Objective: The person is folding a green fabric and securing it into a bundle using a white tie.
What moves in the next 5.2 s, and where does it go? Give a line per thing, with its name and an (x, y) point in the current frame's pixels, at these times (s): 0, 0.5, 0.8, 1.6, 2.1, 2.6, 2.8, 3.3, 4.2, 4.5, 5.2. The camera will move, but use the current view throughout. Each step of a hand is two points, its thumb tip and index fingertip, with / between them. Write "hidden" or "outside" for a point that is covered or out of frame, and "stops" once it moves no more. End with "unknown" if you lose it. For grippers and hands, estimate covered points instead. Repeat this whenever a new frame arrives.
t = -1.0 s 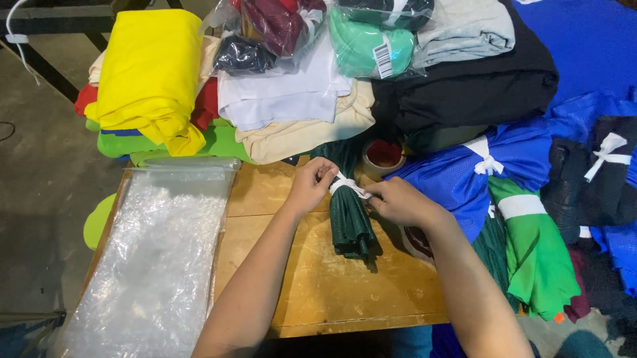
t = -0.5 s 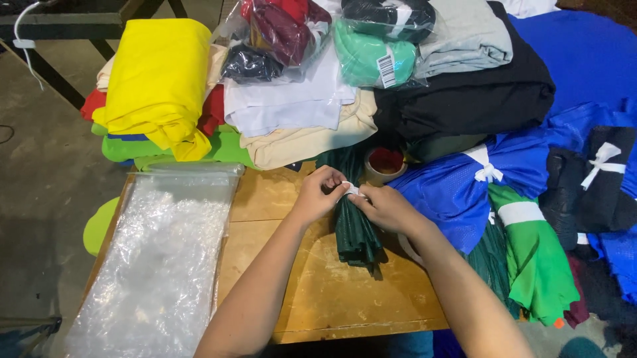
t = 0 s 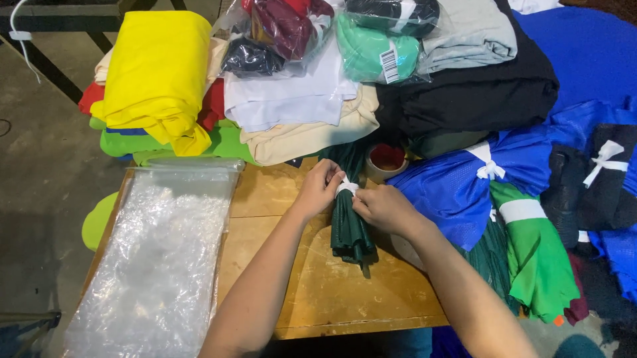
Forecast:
dark green fabric bundle: (349, 206) (348, 205) (351, 204) (363, 219) (352, 207) stops
left hand: (342, 173)/(340, 175) (341, 176)/(338, 177) (344, 170)/(331, 173) (350, 176)/(345, 172) outside/(499, 347) outside (348, 345)/(350, 315) (365, 333)/(367, 293) (348, 299)/(349, 297) (343, 291)/(345, 287) (343, 279)/(342, 272)
right hand: (349, 196)/(368, 214) (355, 195)/(365, 204) (380, 196)/(388, 201) (349, 208)/(354, 173) (280, 317)/(257, 301) (303, 293)/(296, 277) (284, 231)/(274, 226) (213, 315)/(206, 289) (345, 194)/(339, 192) (343, 204)/(334, 202) (379, 224)/(371, 220)

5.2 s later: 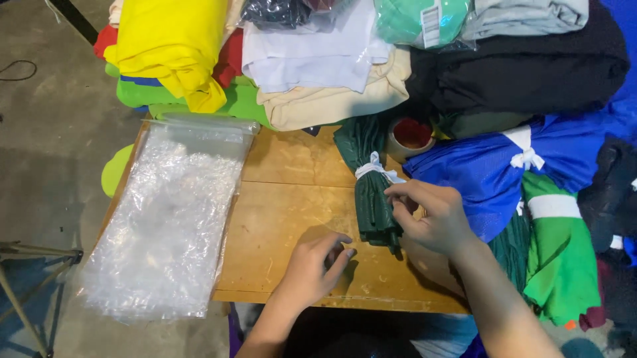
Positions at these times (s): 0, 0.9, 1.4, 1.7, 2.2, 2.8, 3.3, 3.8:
left hand: (351, 251)/(351, 244) (311, 289)/(315, 292) (202, 203)/(204, 208) (274, 195)/(275, 194) (333, 197)/(332, 196) (344, 256)/(353, 213) (345, 251)/(349, 201) (337, 256)/(346, 208)
right hand: (396, 199)/(388, 194) (395, 201)/(390, 192) (423, 181)/(428, 168) (419, 178)/(421, 166) (411, 179)/(408, 170) (386, 209)/(380, 195) (368, 212)/(382, 177) (381, 187)/(392, 176)

